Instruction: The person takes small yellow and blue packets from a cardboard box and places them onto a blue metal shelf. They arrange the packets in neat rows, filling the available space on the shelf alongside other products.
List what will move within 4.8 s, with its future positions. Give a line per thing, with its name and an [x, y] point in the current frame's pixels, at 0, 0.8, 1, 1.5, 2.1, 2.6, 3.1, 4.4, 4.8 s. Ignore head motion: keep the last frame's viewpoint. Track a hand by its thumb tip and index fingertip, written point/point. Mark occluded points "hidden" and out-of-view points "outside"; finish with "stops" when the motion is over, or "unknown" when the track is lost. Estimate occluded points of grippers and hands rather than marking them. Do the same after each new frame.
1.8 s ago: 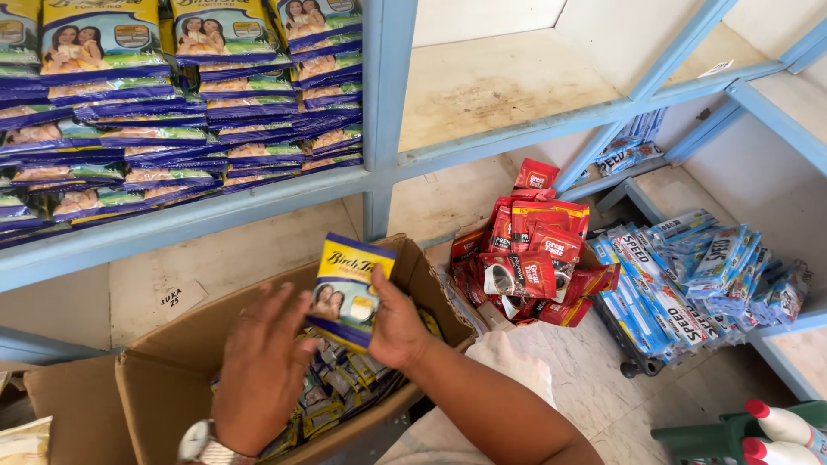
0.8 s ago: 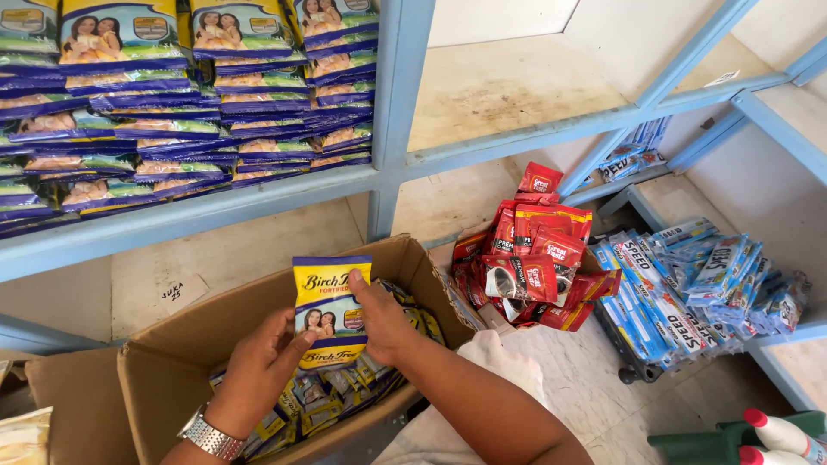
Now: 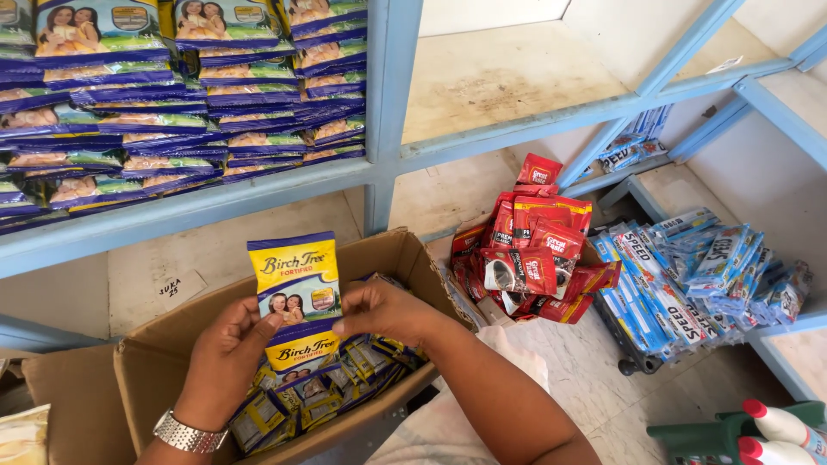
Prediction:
yellow and blue Birch Tree twin packet: [300, 316] [310, 313] [316, 315] [319, 318] [320, 320] [323, 312] [318, 314] [336, 283] [350, 263]
left hand: [278, 320]/[283, 308] [285, 330]/[283, 298] [288, 330]/[286, 298] [288, 328]/[284, 293] [290, 328]/[284, 293] [292, 328]/[281, 286] [287, 327]/[275, 275] [309, 341]/[311, 290] [319, 346]/[339, 320]
right hand: [339, 325]/[333, 321] [344, 319]/[339, 316] [344, 316]/[329, 302] [346, 318]/[330, 298] [350, 305]/[334, 295] [352, 286]/[342, 287] [341, 323]/[322, 289] [354, 289]/[346, 260] [373, 265]/[374, 241]

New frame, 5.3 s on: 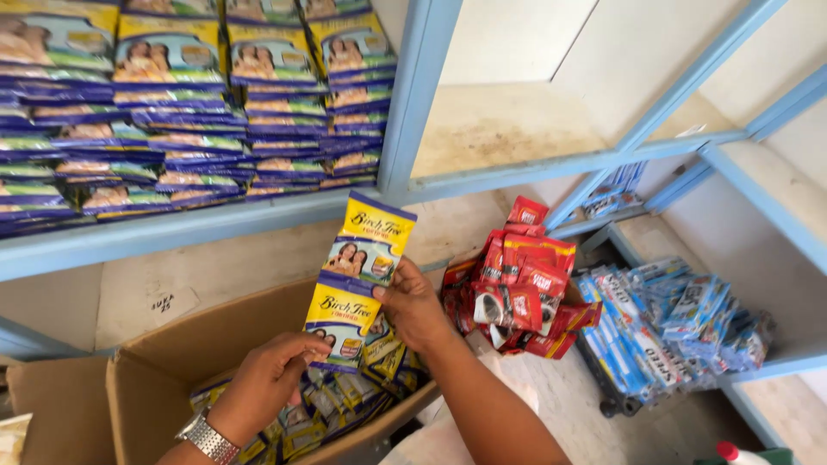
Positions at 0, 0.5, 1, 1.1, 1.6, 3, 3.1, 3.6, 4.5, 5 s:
yellow and blue Birch Tree twin packet: [353, 282] [365, 272] [361, 273] [360, 270] [341, 256] [212, 14] [210, 18] [223, 22] hidden hidden
left hand: [307, 361]/[325, 349] [321, 344]/[335, 317] [310, 359]/[334, 321] [307, 359]/[328, 319] [291, 339]/[302, 299] [214, 156]/[209, 117] [222, 194]/[221, 165] [216, 240]/[224, 229] [211, 379]/[217, 369] [189, 363]/[205, 351]
right hand: [373, 291]/[374, 257] [385, 278]/[381, 247] [393, 276]/[384, 253] [392, 272]/[385, 249] [381, 247]/[380, 248] [251, 114]/[200, 54] [265, 86]/[223, 53] [267, 97]/[239, 58] [208, 365]/[198, 356] [194, 410]/[185, 401]

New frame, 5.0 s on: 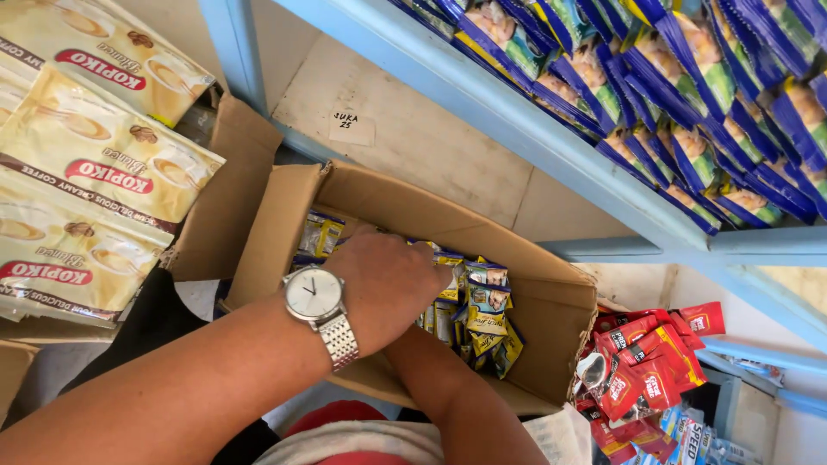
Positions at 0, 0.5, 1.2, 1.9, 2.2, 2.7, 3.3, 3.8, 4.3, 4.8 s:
yellow and blue Birch Tree twin packet: hidden hidden [538, 327] [559, 312] [589, 325] [550, 357] [552, 366] [516, 392] [513, 387] [546, 340]
left hand: [417, 288]/[429, 280] [428, 285]/[433, 279] [515, 359]/[548, 321] [535, 294]/[550, 289] [510, 283]/[518, 270] [546, 356]/[552, 317] [546, 353]/[555, 322] [530, 370]/[531, 351] [523, 355]/[520, 339] [531, 319]/[537, 307]
right hand: [329, 271]/[327, 257] [343, 271]/[341, 255] [570, 324]/[564, 325] [559, 375]/[511, 338] [653, 367]/[640, 308] [586, 351]/[556, 320] [624, 362]/[578, 324] [603, 350]/[588, 344] [607, 329]/[604, 329] [618, 353]/[588, 314]

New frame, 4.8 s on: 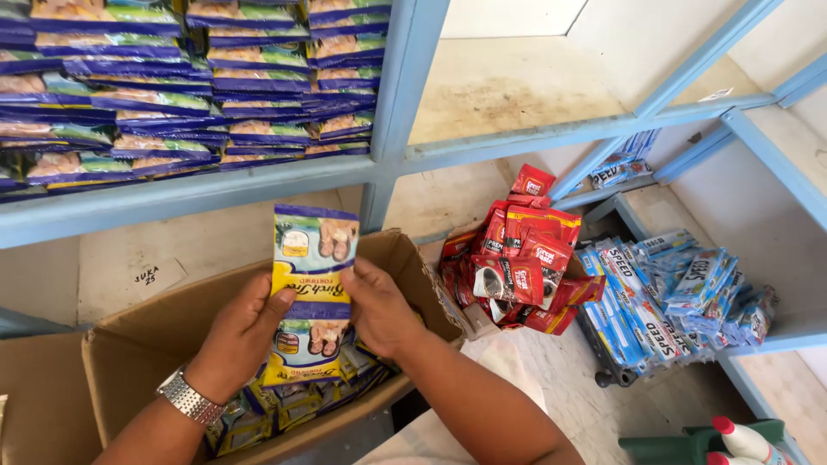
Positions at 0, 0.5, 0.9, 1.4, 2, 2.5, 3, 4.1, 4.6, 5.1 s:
yellow and blue Birch Tree twin packet: [311, 300] [304, 304] [294, 328] [319, 277] [312, 313] [288, 329] [306, 319] [339, 293] [335, 294] [321, 295]
left hand: [291, 295]/[302, 281] [287, 312]/[283, 271] [292, 318]/[294, 289] [269, 309]/[259, 285] [309, 319]/[302, 288] [283, 295]/[286, 290] [289, 302]/[289, 301] [311, 308]/[317, 288] [303, 307]/[314, 287] [292, 310]/[309, 291]
right hand: [354, 267]/[324, 257] [315, 305]/[314, 305] [315, 318]/[314, 311] [371, 262]/[331, 248] [330, 303]/[311, 294] [303, 332]/[297, 303] [338, 287]/[317, 283] [374, 261]/[359, 254] [389, 264]/[336, 246] [369, 247]/[295, 242]

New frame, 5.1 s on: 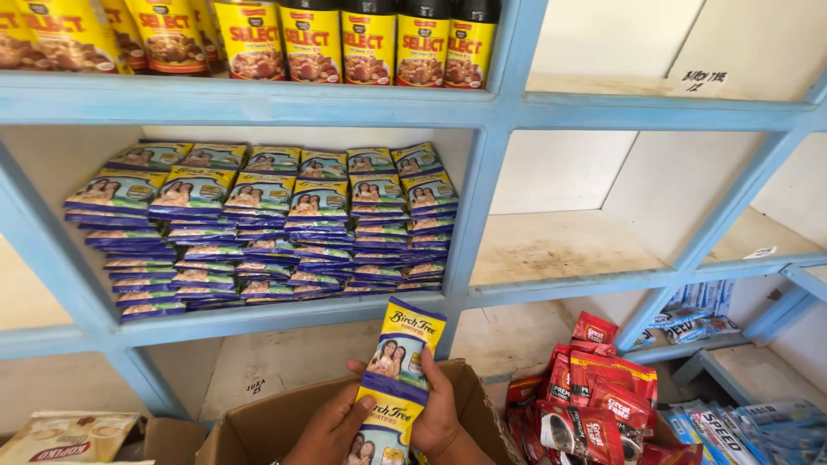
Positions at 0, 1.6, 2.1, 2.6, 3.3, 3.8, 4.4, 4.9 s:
yellow and blue Birch Tree twin packet: [394, 387] [419, 357] [399, 364] [380, 371] [421, 340] [417, 336] [297, 345] [301, 349]
left hand: [371, 401]/[385, 389] [379, 416]/[384, 367] [371, 404]/[368, 355] [317, 355]/[325, 339] [395, 383]/[407, 371] [375, 385]/[380, 350] [278, 328]/[293, 324] [266, 321]/[286, 322]
right hand: [432, 346]/[381, 341] [452, 325]/[407, 316] unknown

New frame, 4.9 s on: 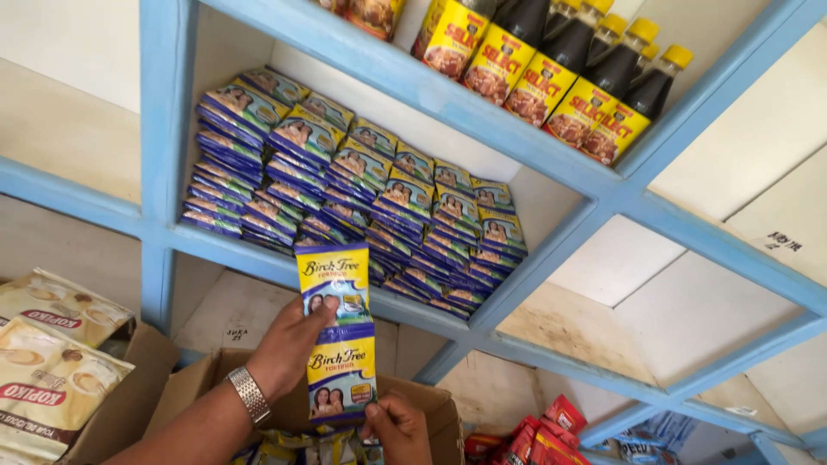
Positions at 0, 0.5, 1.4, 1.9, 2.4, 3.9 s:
yellow and blue Birch Tree twin packet: [340, 333] [378, 369] [416, 408] [405, 368] [357, 293] [271, 87]
left hand: [331, 296]/[342, 303] [380, 355]/[390, 348] [395, 429]/[409, 420] [377, 397]/[382, 386] [319, 320]/[318, 290] [214, 199]/[211, 180]
right hand: [372, 403]/[368, 418] [416, 379]/[416, 358] [483, 363]/[472, 355] [452, 342]/[441, 325] [399, 286]/[406, 268] [257, 125]/[250, 79]

